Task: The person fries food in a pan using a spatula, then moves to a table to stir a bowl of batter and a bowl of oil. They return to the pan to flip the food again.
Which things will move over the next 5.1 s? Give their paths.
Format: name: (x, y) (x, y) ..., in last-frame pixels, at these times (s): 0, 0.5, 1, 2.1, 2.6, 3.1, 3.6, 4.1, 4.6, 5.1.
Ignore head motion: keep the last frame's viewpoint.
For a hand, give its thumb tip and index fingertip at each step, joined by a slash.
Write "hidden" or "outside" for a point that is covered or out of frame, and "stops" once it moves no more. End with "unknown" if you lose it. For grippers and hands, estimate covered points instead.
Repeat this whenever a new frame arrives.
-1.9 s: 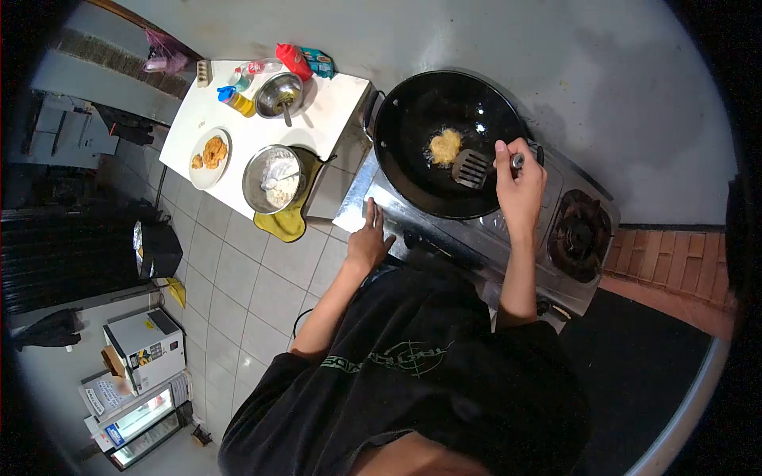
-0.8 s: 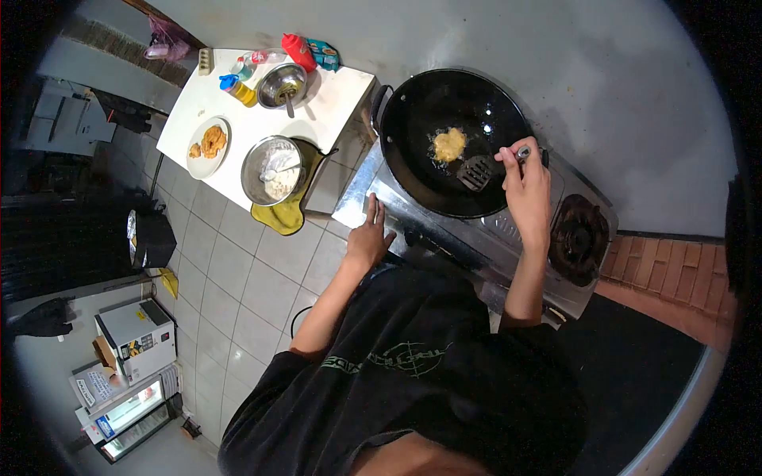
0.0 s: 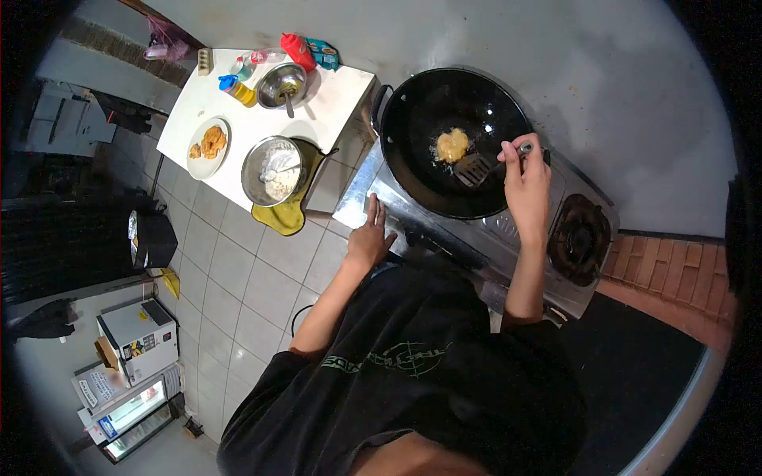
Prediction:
right hand: (508, 139)/(515, 147) (513, 140)/(517, 148) (514, 142)/(518, 150) (515, 145)/(519, 151) (513, 149)/(518, 157) (519, 146)/(521, 153) (520, 148)/(523, 155) (522, 152)/(525, 157) stops

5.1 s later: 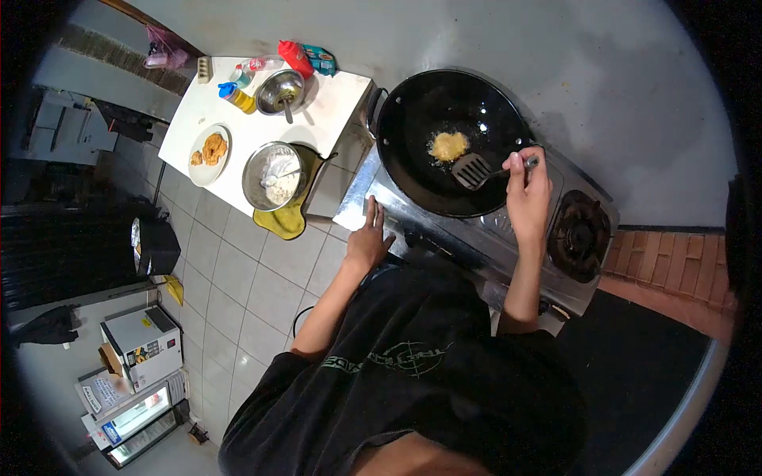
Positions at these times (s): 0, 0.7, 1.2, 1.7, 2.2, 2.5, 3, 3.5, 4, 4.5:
right hand: (514, 150)/(517, 157) (511, 145)/(515, 153) (511, 140)/(516, 145) (510, 136)/(515, 145) (506, 135)/(510, 144) (506, 136)/(510, 145) (506, 138)/(511, 146) (505, 142)/(509, 149) stops

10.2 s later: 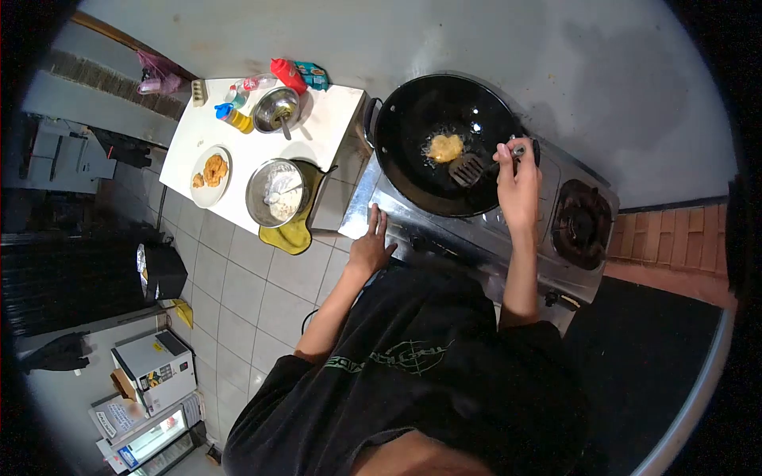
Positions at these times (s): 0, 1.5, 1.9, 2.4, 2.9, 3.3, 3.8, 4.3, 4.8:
slotted metal spatula: (482, 167) (476, 158) (472, 172) (481, 187) (472, 175) stops
left hand: (396, 244)/(382, 209) (396, 245)/(382, 210) (390, 240)/(379, 205) (366, 255)/(369, 260) (381, 359)/(371, 365) (421, 433)/(411, 432) outside stops
right hand: (502, 141)/(508, 148) (499, 162)/(497, 163) (494, 192)/(499, 187) (523, 246)/(537, 244) (446, 429)/(443, 431) outside outside outside outside

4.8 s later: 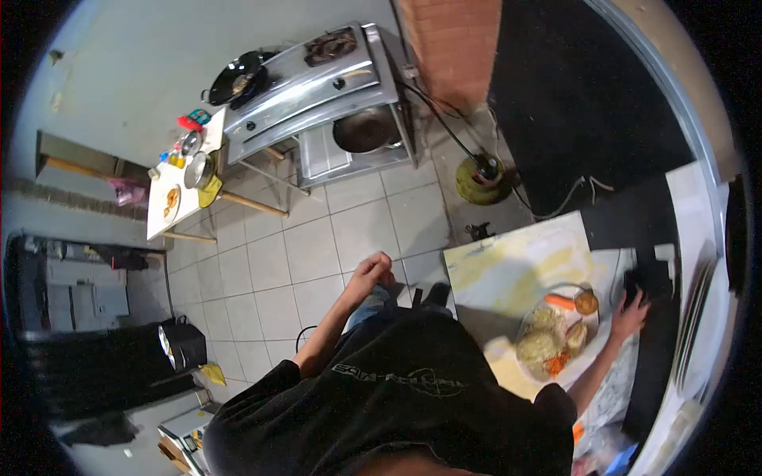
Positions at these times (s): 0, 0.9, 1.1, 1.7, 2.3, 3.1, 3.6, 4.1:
left hand: (387, 258)/(388, 267) (297, 198)/(304, 204) (300, 200)/(306, 206) (300, 214)/(307, 218) (236, 202)/(241, 205) (202, 126)/(206, 128) (222, 116)/(219, 126) (228, 116)/(223, 127)
right hand: (629, 290)/(640, 282) (330, 228)/(336, 229) (322, 231)/(329, 234) (315, 232)/(321, 237) (258, 201)/(260, 205) (225, 90)/(232, 95) (237, 74)/(243, 65) (241, 74)/(246, 67)

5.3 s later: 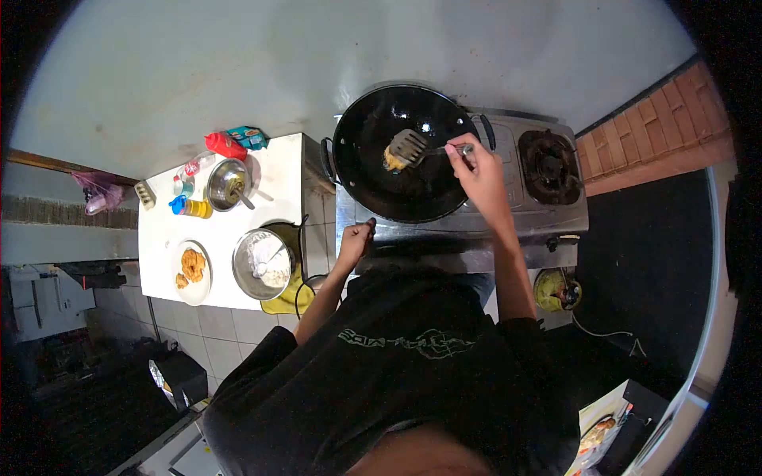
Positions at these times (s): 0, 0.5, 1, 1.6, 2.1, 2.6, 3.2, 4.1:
slotted metal spatula: (429, 151) (438, 161) stops

